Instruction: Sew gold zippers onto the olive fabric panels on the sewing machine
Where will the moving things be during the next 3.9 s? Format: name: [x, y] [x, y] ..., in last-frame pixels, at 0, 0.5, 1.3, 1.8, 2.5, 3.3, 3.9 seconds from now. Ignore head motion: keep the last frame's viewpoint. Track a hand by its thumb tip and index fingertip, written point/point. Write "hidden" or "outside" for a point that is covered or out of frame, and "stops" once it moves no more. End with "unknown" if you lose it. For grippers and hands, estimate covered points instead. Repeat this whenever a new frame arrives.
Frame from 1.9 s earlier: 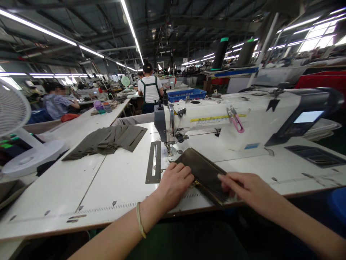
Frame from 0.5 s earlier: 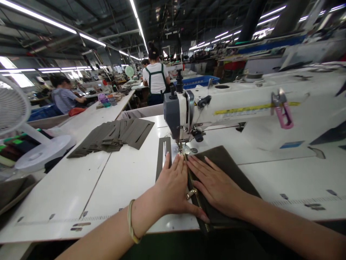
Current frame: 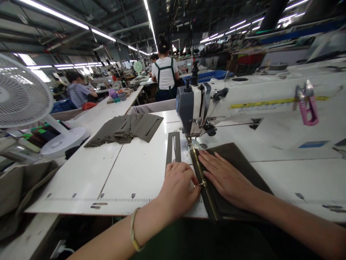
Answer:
olive fabric panel with gold zipper: [228, 181] [227, 179] [223, 176] [229, 177] [226, 172] [226, 173] [229, 176]
slotted olive fabric strip: [174, 152] [180, 167] [187, 183] [202, 183] [198, 176] [200, 176] [199, 179]
left hand: [198, 189]/[197, 188] [187, 215]/[179, 171] [173, 171]/[182, 165] [192, 162]/[197, 160] [192, 160]/[195, 156] [191, 161]/[198, 154] [188, 161]/[196, 159]
right hand: [205, 173]/[196, 158] [200, 172]/[191, 156] [201, 163]/[193, 152] [204, 170]/[194, 157] [203, 169]/[191, 150] [203, 168]/[192, 150] [207, 168]/[195, 155]

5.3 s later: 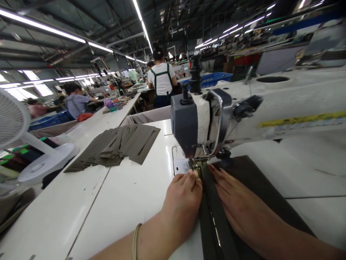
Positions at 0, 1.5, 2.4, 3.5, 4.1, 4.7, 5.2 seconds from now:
olive fabric panel with gold zipper: [248, 206] [242, 197] [249, 196] [234, 172] [230, 173] [233, 170] [232, 170]
slotted olive fabric strip: [213, 215] [210, 199] [209, 191] [204, 175] [204, 179] [205, 177] [203, 176]
left hand: [200, 186]/[203, 183] [194, 179]/[197, 178] [204, 202]/[205, 197] [194, 188]/[198, 181] [192, 195]/[201, 182] [196, 192]/[203, 182] [192, 197]/[203, 185]
right hand: [221, 197]/[201, 175] [214, 186]/[198, 170] outside/[213, 249] [204, 182]/[201, 176] [210, 170]/[209, 169] [209, 165]/[210, 167] [214, 174]/[208, 173]

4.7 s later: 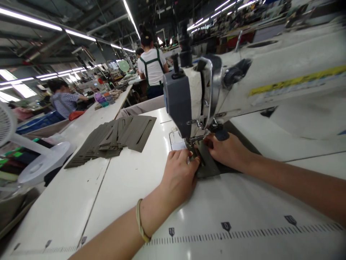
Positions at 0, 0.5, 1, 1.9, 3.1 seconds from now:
olive fabric panel with gold zipper: [226, 147] [225, 146] [229, 147] [222, 138] [221, 135]
slotted olive fabric strip: [201, 156] [199, 155] [202, 156] [198, 147] [195, 144]
left hand: [194, 170]/[199, 160] [190, 174]/[199, 163] [196, 172]/[201, 170] [191, 160]/[196, 157] [190, 156]/[192, 157]
right hand: [204, 145]/[205, 148] [209, 152]/[204, 152] [220, 170]/[202, 169] [211, 152]/[205, 160] [207, 146]/[203, 152]

